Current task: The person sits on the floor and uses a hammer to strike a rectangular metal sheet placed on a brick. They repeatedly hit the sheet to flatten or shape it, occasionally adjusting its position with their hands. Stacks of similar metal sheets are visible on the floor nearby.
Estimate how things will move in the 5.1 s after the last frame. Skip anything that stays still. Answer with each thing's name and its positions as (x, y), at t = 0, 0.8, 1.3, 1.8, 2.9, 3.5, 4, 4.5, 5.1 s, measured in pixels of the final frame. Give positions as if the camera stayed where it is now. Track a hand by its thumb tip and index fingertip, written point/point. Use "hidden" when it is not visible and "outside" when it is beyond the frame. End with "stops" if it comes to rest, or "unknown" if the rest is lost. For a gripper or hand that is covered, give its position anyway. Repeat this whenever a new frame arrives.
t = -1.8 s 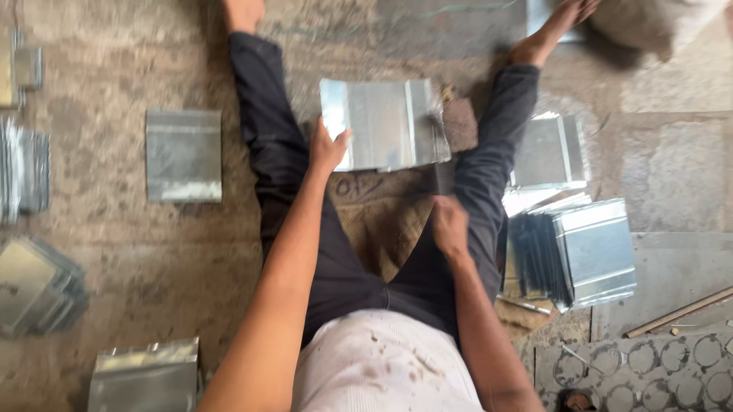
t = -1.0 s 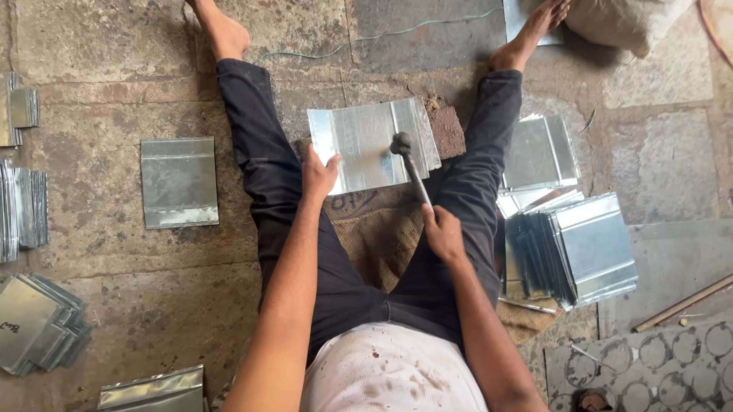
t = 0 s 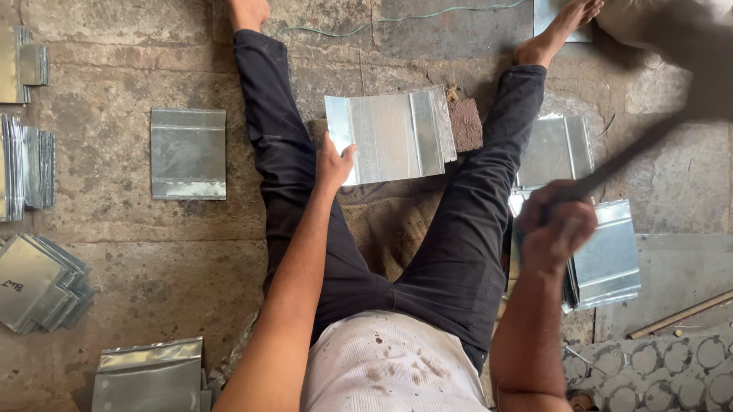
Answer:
creased rectangular metal sheet: (385, 137) (383, 140) (382, 147) (382, 149) (387, 151) (387, 152) (384, 151) (382, 147) (385, 114)
ball-peen hammer: (641, 143) (680, 218) (493, 121) (433, 154) (653, 127) (490, 106) (429, 144) (467, 115) (646, 166)
left hand: (354, 145)/(329, 130) (354, 148)/(333, 136) (351, 154)/(330, 141) (353, 157)/(330, 143) (355, 159)/(336, 147) (356, 159)/(332, 145) (355, 156)/(328, 142) (354, 157)/(331, 146) (352, 122)/(327, 109)
right hand: (573, 205)/(542, 196) (611, 227)/(576, 196) (489, 178)/(473, 190) (444, 186)/(442, 199) (573, 190)/(538, 175) (488, 165)/(475, 176) (438, 170)/(437, 182) (457, 157)/(449, 155) (576, 211)/(541, 179)

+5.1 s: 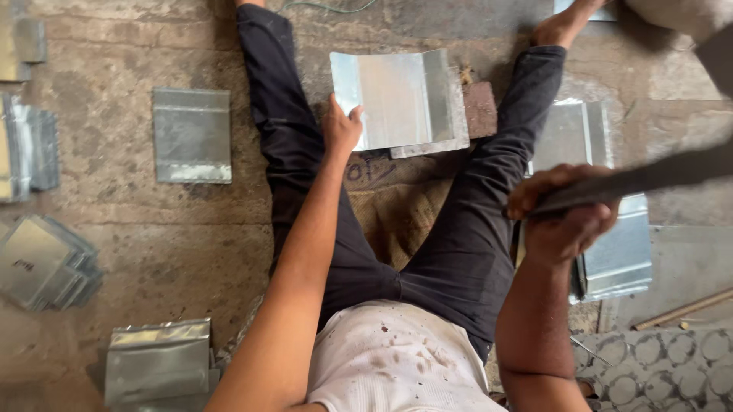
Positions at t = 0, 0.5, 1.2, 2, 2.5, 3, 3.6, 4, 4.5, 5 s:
creased rectangular metal sheet: (393, 100) (377, 110) (386, 103) (381, 98) (378, 94) (379, 93) (427, 91) (393, 124) (389, 125) (393, 112)
ball-peen hammer: (670, 169) (459, 126) (479, 124) (574, 143) (450, 151) (468, 159) (472, 182) (476, 181) (480, 180) (469, 177)
left hand: (359, 109)/(333, 95) (354, 116)/(331, 102) (356, 107)/(330, 92) (348, 110)/(322, 97) (347, 108)/(322, 92) (344, 106)/(320, 93) (359, 126)/(359, 113) (330, 132)/(343, 112) (369, 143)/(322, 117) (369, 140)/(322, 119)
right hand: (589, 215)/(552, 179) (463, 151)/(456, 164) (477, 161)/(467, 178) (534, 192)/(506, 193) (459, 195)/(457, 208) (470, 194)/(459, 210) (452, 198)/(460, 202) (451, 207)/(463, 205) (453, 206)/(464, 207) (463, 195)/(457, 210)

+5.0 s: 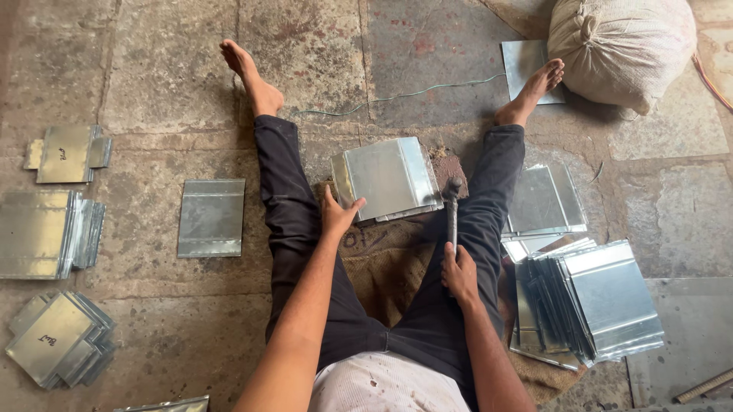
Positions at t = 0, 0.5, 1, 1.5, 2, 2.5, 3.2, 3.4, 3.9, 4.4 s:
ball-peen hammer: (451, 225) (431, 218) (425, 222) (595, 267) (438, 217) (492, 255) (485, 251) (435, 208) (487, 228) (624, 256)
left hand: (364, 202)/(324, 187) (373, 198)/(333, 182) (370, 180)/(338, 182) (365, 169)/(344, 181) (355, 167)/(327, 171) (357, 169)/(332, 176) (360, 174)/(334, 181) (355, 172)/(337, 182) (360, 178)/(340, 188) (360, 185)/(340, 195)
right hand: (447, 242)/(446, 258) (435, 241)/(437, 257) (430, 241)/(429, 262) (521, 278)/(498, 264) (444, 246)/(436, 265) (463, 265)/(451, 256) (460, 257)/(449, 250) (439, 236)/(435, 253) (464, 247)/(451, 245) (566, 270)/(525, 244)

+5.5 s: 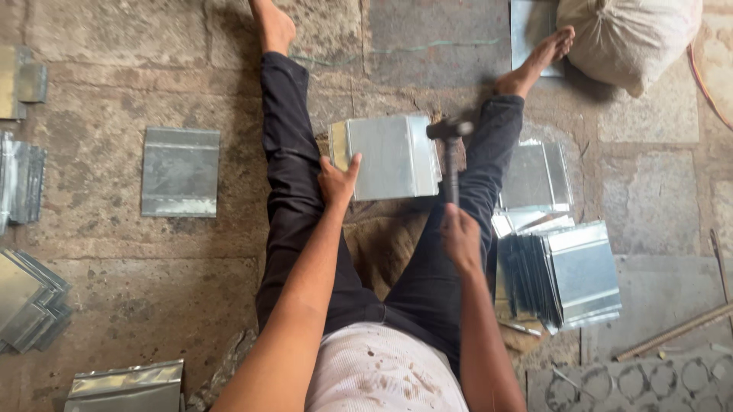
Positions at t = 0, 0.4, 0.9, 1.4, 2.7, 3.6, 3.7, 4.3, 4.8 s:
creased rectangular metal sheet: (383, 158) (386, 157) (387, 158) (383, 165) (381, 160) (383, 167) (385, 167) (386, 174) (379, 168)
ball-peen hammer: (451, 174) (643, 292) (627, 176) (444, 169) (446, 185) (439, 155) (468, 137) (449, 158) (478, 140)
left hand: (360, 153)/(334, 158) (362, 155)/(334, 159) (363, 166)/(335, 164) (359, 168)/(332, 166) (356, 167)/(330, 166) (361, 168)/(329, 161) (361, 169)/(330, 164) (361, 177)/(332, 172) (354, 169)/(326, 165)
right hand: (455, 205)/(448, 224) (532, 242)/(510, 228) (553, 228)/(519, 226) (453, 201)/(444, 219) (442, 201)/(440, 209) (447, 182)/(440, 189) (471, 171)/(463, 177) (444, 187)/(456, 164) (451, 175)/(468, 159)

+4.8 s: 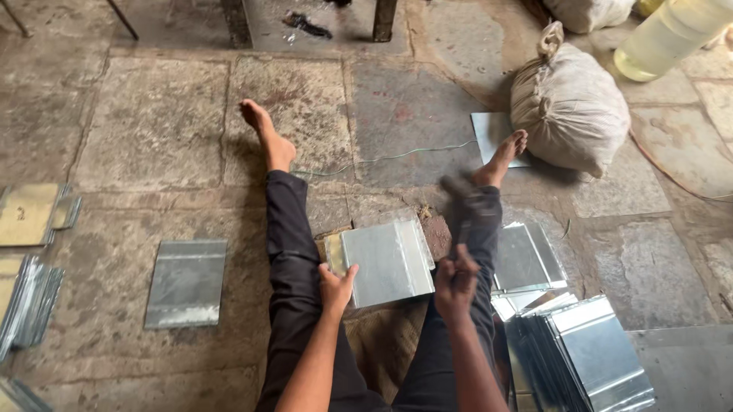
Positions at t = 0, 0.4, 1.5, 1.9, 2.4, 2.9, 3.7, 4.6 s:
creased rectangular metal sheet: (380, 263) (380, 261) (375, 239) (370, 229) (369, 222) (359, 215) (366, 242) (376, 241)
ball-peen hammer: (463, 229) (443, 218) (437, 249) (423, 251) (426, 260) (442, 274) (444, 279) (445, 281)
left hand: (357, 266)/(330, 264) (353, 262)/(329, 260) (349, 243)/(326, 244) (347, 234)/(324, 235) (346, 226)/(320, 227) (341, 234)/(318, 239) (337, 234)/(330, 240) (369, 250)/(334, 212)
right hand: (444, 263)/(456, 247) (443, 255)/(451, 233) (430, 272)/(437, 263) (425, 278)/(429, 265) (430, 287)/(433, 274) (438, 302)/(447, 286) (440, 307)/(451, 289) (438, 310)/(449, 291)

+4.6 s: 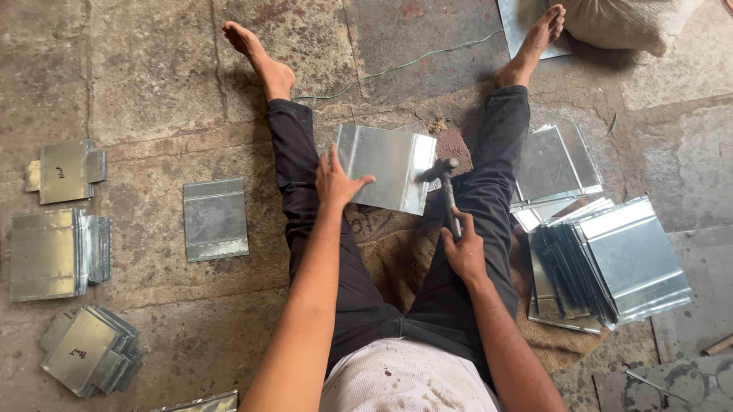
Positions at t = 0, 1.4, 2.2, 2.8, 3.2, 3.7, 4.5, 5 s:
ball-peen hammer: (450, 200) (446, 200) (434, 213) (450, 214) (653, 222) (460, 182) (571, 154) (452, 181)
left hand: (373, 177)/(331, 142) (360, 170)/(332, 174) (363, 168)/(335, 171) (361, 169)/(336, 174) (362, 172)/(336, 175) stops
right hand: (444, 230)/(455, 210) (455, 224)/(452, 246) (451, 237)/(449, 250) (449, 238)/(456, 242) (588, 249)/(539, 230) (472, 224)/(459, 244) (539, 221)/(511, 216) (458, 218)/(450, 239)

